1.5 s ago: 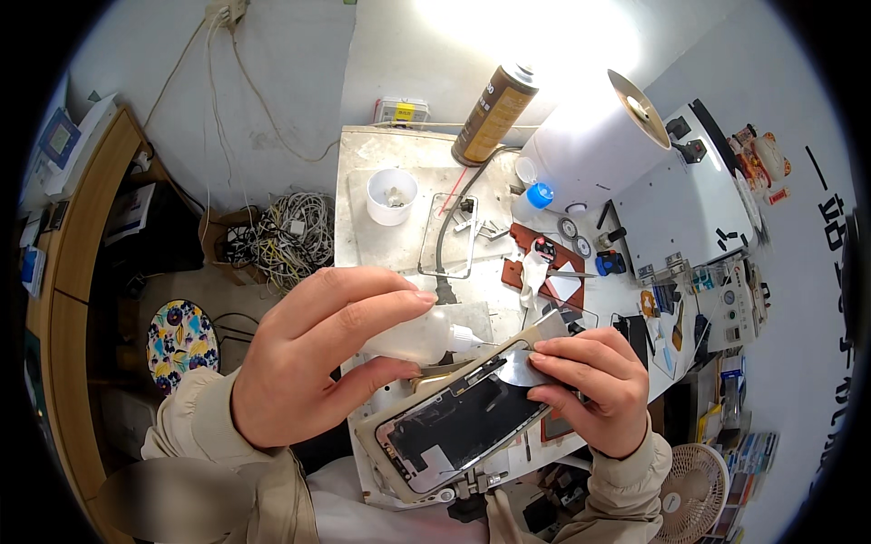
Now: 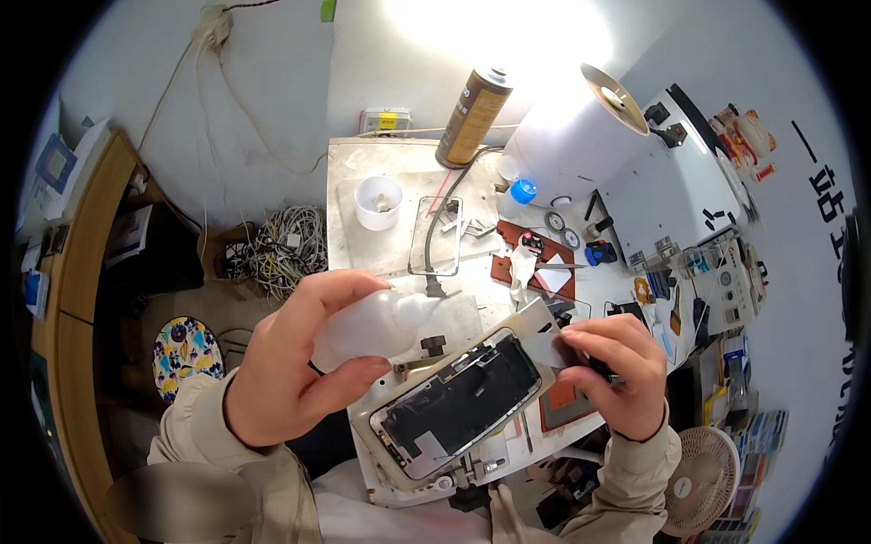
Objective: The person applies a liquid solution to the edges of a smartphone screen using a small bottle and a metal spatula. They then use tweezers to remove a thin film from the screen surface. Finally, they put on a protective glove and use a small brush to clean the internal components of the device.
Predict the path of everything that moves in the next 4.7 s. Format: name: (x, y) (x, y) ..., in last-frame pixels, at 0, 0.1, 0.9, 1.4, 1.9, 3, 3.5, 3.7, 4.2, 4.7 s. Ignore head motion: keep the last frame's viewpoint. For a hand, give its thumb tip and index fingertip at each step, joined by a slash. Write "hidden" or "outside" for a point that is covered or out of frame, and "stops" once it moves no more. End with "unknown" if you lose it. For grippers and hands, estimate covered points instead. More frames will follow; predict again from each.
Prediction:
translucent needle-tip squeeze bottle: (373, 326) (381, 335) (486, 340) (508, 333) (517, 334) (516, 338) (515, 343) (505, 347) (394, 341) (399, 342)
thin metal spatula with dark handle: (558, 351) (575, 362) (529, 395) (504, 383) (502, 384) (498, 387) (498, 389) (498, 390) (496, 381) (495, 382)
left hand: (386, 368)/(378, 281) (401, 377)/(390, 290) (491, 357)/(510, 332) (483, 348)/(522, 318) (490, 347)/(530, 317) (493, 352)/(530, 320) (492, 355)/(526, 327) (485, 356)/(516, 329) (383, 369)/(406, 309) (377, 376)/(419, 315)
right hand: (555, 377)/(566, 337) (565, 385)/(580, 345) (533, 421)/(552, 391) (502, 407)/(521, 383) (496, 410)/(522, 385) (491, 412)/(516, 385) stops

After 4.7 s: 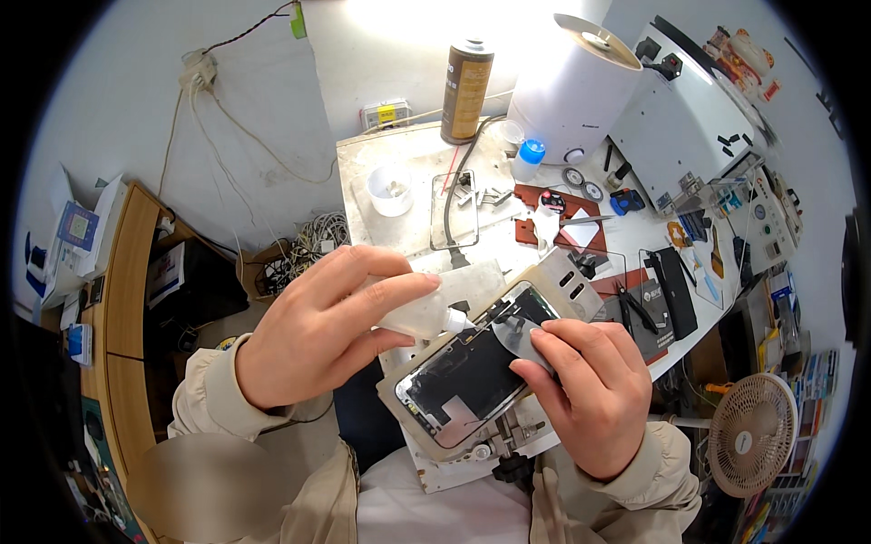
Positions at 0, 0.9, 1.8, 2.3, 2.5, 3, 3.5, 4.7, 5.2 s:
translucent needle-tip squeeze bottle: (418, 311) (426, 309) (332, 326) (335, 326) (336, 327) (339, 327) (342, 326) hidden (343, 329)
left hand: (403, 349)/(431, 281) (415, 350)/(442, 282) (351, 356)/(335, 299) (353, 360)/(338, 299) stops

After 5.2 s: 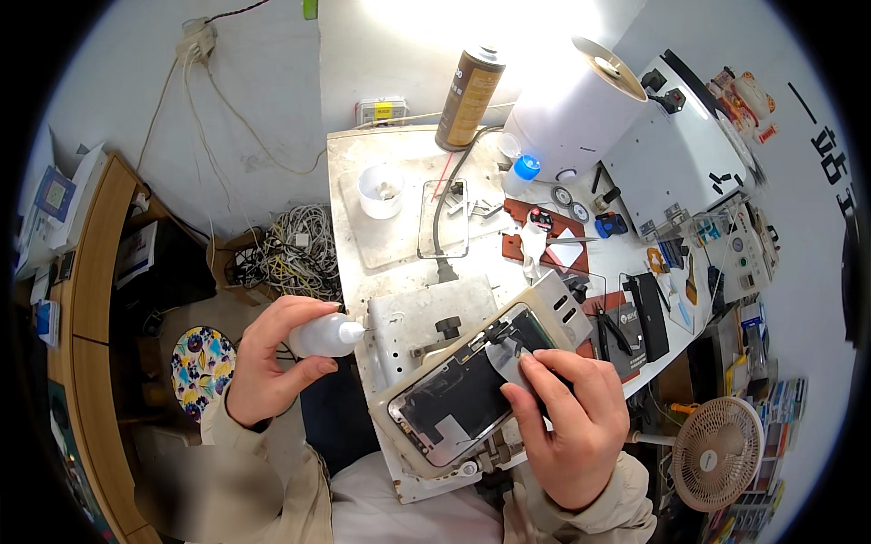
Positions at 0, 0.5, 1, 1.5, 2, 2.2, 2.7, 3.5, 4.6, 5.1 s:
translucent needle-tip squeeze bottle: (325, 336) (379, 333) (425, 329) (427, 328) (383, 332) (364, 329) (359, 325) (362, 327) (359, 326) (368, 332)
left hand: (340, 373)/(329, 309) (377, 368)/(390, 303) (405, 368)/(435, 311) (412, 365)/(444, 311) (382, 369)/(392, 304) (371, 365)/(370, 299) (365, 359)/(364, 296) (368, 364)/(367, 299) (365, 361)/(365, 297) (371, 369)/(374, 303)

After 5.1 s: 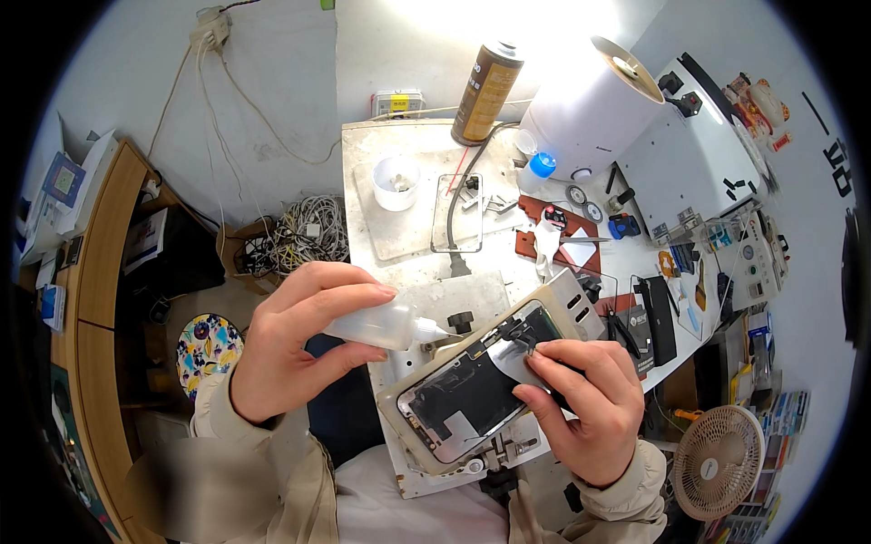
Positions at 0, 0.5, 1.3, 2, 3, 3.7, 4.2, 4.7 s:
translucent needle-tip squeeze bottle: (380, 324) (398, 326) (428, 330) (399, 321) (386, 317) stops
left hand: (381, 361)/(387, 295) (391, 363)/(409, 298) (410, 368)/(443, 308) (396, 364)/(400, 287) (382, 355)/(392, 284) (388, 356)/(385, 285) (381, 354)/(392, 282) (388, 357)/(385, 282)

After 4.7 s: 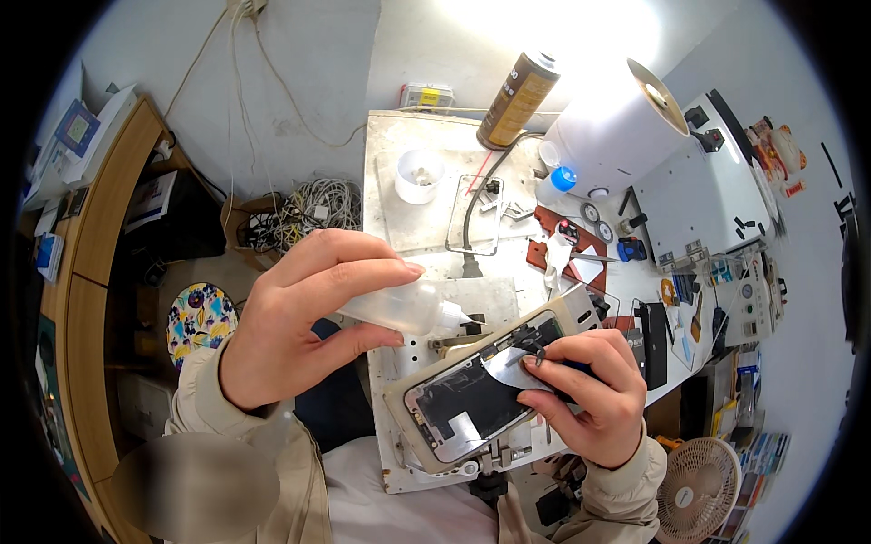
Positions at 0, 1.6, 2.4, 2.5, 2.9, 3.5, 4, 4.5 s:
translucent needle-tip squeeze bottle: (404, 306) (406, 308) (403, 310) (399, 308) (357, 227) (413, 221) (425, 227) (425, 227)
thin metal spatula with dark handle: (520, 370) (524, 365) (529, 363) (527, 364) (532, 366) (530, 365) (533, 363) (537, 360)
left hand: (398, 351)/(406, 274) (400, 354)/(408, 276) (391, 346)/(412, 274) (390, 345)/(408, 272) (370, 256)/(368, 197) (399, 242)/(402, 195) (487, 377)/(496, 325) (487, 357)/(517, 319)
right hand: (522, 403)/(533, 365) (529, 393)/(541, 363) (532, 391)/(546, 361) (531, 391)/(544, 360) (532, 391)/(544, 361) (531, 392)/(545, 360) (536, 390)/(551, 357) (539, 387)/(555, 357)

